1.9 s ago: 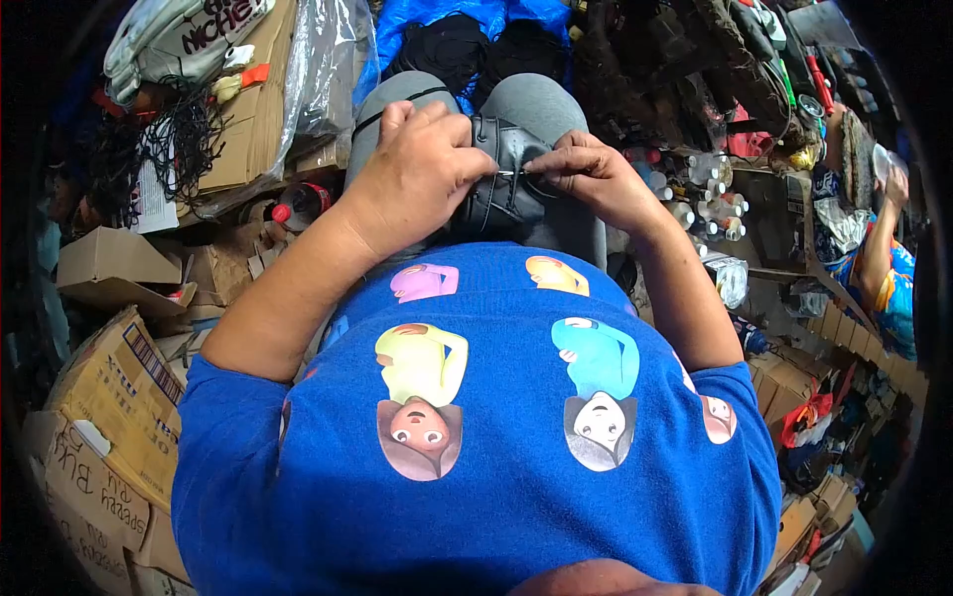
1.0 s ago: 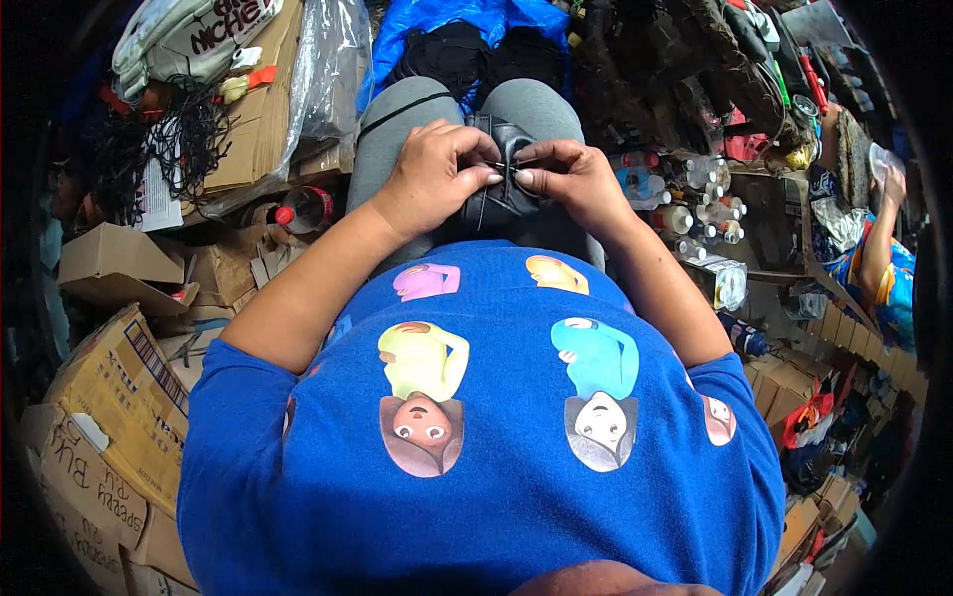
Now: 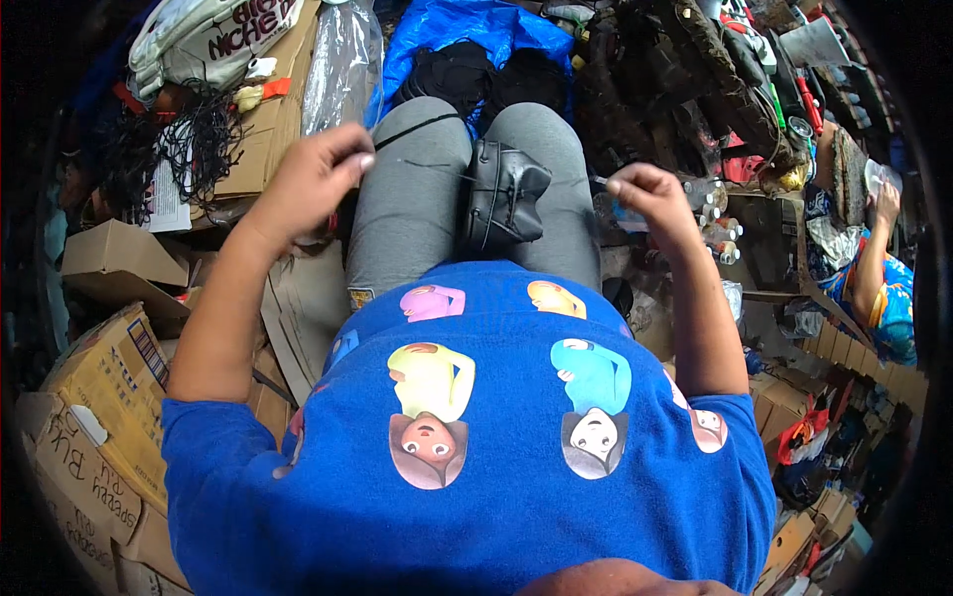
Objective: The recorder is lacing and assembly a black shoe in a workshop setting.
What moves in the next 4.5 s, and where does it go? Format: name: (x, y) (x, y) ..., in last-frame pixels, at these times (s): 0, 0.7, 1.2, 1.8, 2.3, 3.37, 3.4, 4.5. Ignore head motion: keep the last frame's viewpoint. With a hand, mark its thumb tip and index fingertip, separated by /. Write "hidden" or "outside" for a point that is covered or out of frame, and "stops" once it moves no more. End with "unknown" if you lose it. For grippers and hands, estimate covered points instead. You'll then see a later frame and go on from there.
thin black lace with needle ends: (503, 188) (525, 190) (530, 187) (526, 185) (507, 178) stops
left hand: (364, 163)/(366, 163) (493, 165)/(489, 131) (498, 178)/(508, 136) (500, 176)/(511, 139) (458, 168)/(488, 157) (457, 187)/(488, 178) (458, 187)/(488, 178) (485, 188)/(490, 173)
right hand: (609, 188)/(610, 191) (571, 205)/(566, 189) (556, 202)/(552, 188) (544, 195)/(540, 182) (554, 210)/(535, 193) (544, 204)/(525, 183) (542, 203)/(524, 182) (521, 192)/(515, 172)

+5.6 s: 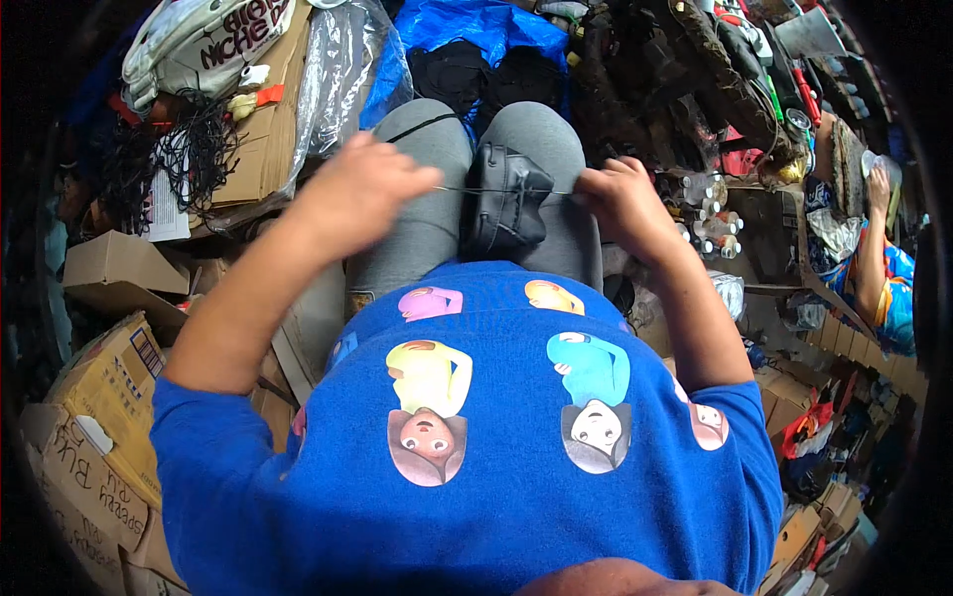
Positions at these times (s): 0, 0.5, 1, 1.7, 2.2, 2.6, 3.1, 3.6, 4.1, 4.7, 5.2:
thin black lace with needle ends: (503, 191) (497, 188) (529, 188) (523, 183) (520, 182) (522, 181) (507, 185) (504, 181) (509, 188) (505, 181) (503, 173)
left hand: (393, 192)/(414, 186) (369, 97)/(379, 113) (490, 175)/(505, 141) (496, 181)/(506, 145) (500, 179)/(505, 150) (503, 180)/(510, 151) (458, 167)/(480, 151) (467, 181)/(483, 173) (478, 189)/(497, 182) (471, 182)/(489, 175) (490, 169)/(489, 157)
right hand: (582, 200)/(582, 197) (627, 130)/(614, 146) (556, 202)/(552, 190) (545, 196)/(540, 183) (537, 189)/(533, 179) (538, 190)/(533, 176) (559, 207)/(529, 188) (552, 193)/(528, 179) (545, 197)/(526, 182) (533, 197)/(520, 176) (513, 174)/(512, 163)

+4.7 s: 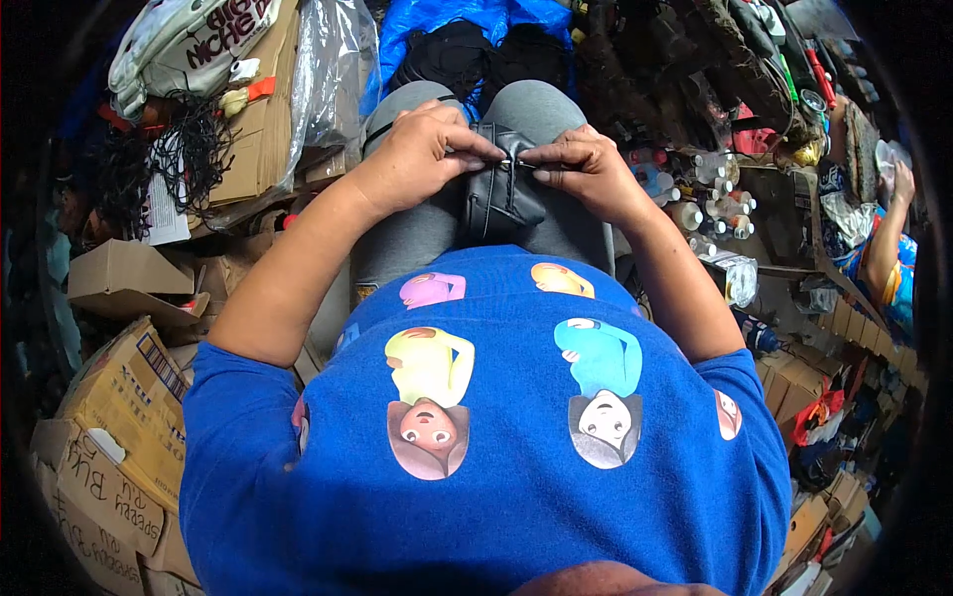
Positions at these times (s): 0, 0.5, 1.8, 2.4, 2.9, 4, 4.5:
left hand: (474, 165)/(493, 158) (494, 152)/(493, 139) (473, 182)/(471, 139) (481, 186)/(479, 139) (472, 163)/(487, 139) (443, 168)/(449, 157) (447, 192)/(439, 182)
right hand: (541, 179)/(526, 158) (518, 156)/(517, 144) (548, 189)/(569, 179) (570, 186)/(580, 191) (583, 188)/(585, 185) (576, 187)/(586, 187) (590, 185)/(592, 181)

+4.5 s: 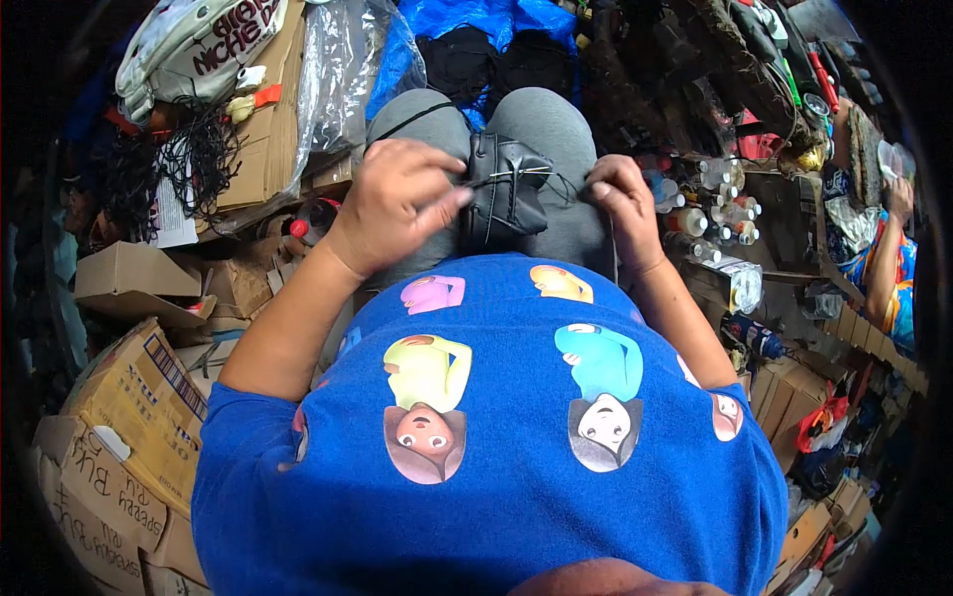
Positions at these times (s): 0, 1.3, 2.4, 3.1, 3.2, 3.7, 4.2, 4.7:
black leather shoe: (506, 188) (503, 196) (498, 197) (501, 187) (501, 187) (504, 210) (514, 201) (512, 201)
thin black lace with needle ends: (515, 174) (509, 169) (514, 176) (499, 169) (505, 168) (533, 171) (540, 189) (540, 181)
left hand: (451, 200)/(443, 190) (488, 182)/(482, 173) (446, 184)/(469, 180) (362, 110)/(369, 115) (456, 117)/(459, 110) (511, 188)/(522, 157) (509, 178)/(522, 150) (511, 177)/(521, 150)
right hand: (593, 193)/(595, 188) (534, 177)/(534, 162) (558, 176)/(551, 172) (613, 121)/(602, 139) (567, 130)/(561, 133) (542, 191)/(551, 171) (577, 201)/(576, 190) (567, 195)/(561, 181)

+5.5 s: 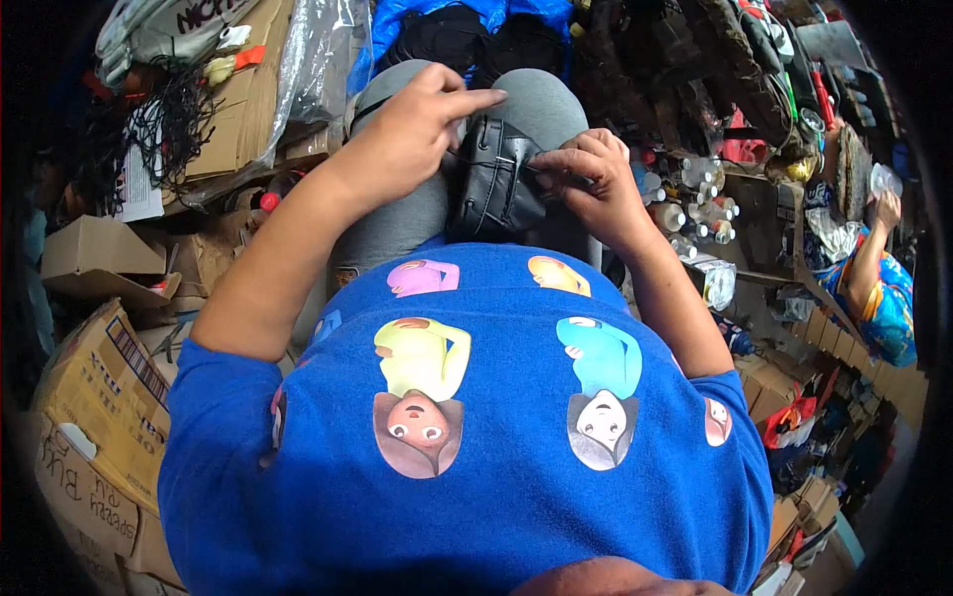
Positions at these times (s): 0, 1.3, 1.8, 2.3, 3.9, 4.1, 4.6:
thin black lace with needle ends: (506, 167) (506, 163) (510, 158) (501, 154) (528, 159) (528, 160) (519, 156)
left hand: (451, 126)/(497, 101) (482, 171)/(494, 154) (464, 154)/(464, 144) (364, 138)/(376, 136) (492, 146)/(502, 122) (488, 145)/(499, 124) (493, 152)/(500, 132)
right hand: (554, 186)/(535, 168) (528, 179)/(523, 155) (552, 168)/(556, 161) (597, 173)/(600, 169) (557, 177)/(549, 163) (556, 177)/(548, 162) (537, 170)/(533, 157)

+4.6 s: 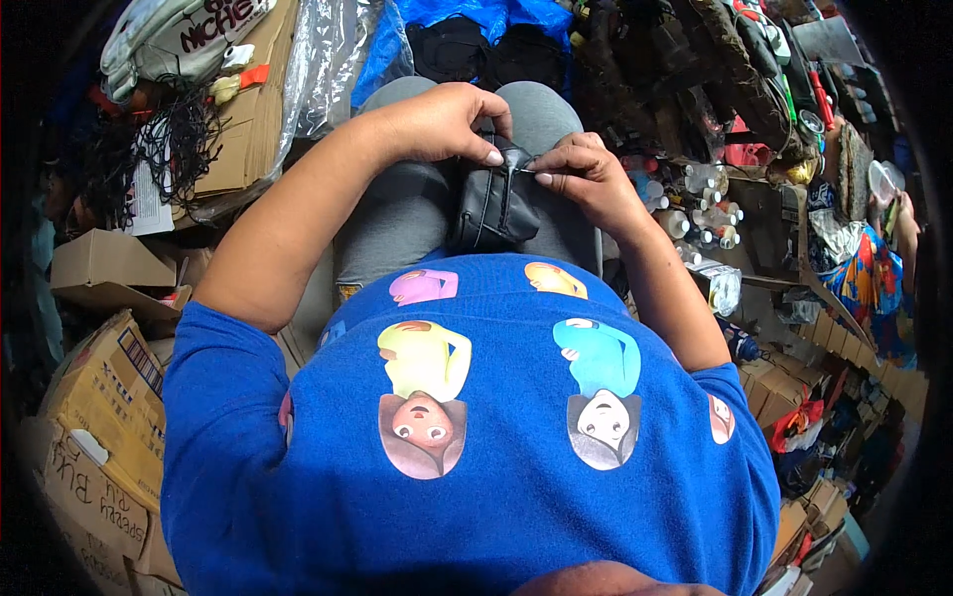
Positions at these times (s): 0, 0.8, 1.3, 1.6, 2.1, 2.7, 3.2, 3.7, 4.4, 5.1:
thin black lace with needle ends: (520, 170) (500, 173) (507, 167) (503, 170) (508, 165) (500, 162) (496, 165) (530, 172) (523, 166) (517, 166)
left hand: (494, 166)/(501, 147) (460, 160)/(476, 152) (460, 169)/(483, 156) (477, 172)/(493, 154) (467, 161)/(461, 151) (375, 148)/(390, 143) (421, 78)/(422, 102) (492, 153)/(497, 134) (491, 153)/(500, 136) (494, 159)/(501, 144)
right hand: (538, 184)/(533, 170) (547, 184)/(526, 169) (540, 183)/(529, 167) (527, 184)/(533, 160) (549, 179)/(560, 175) (586, 183)/(590, 172) (611, 119)/(604, 128) (560, 187)/(555, 175) (550, 181)/(544, 165) (537, 172)/(534, 163)

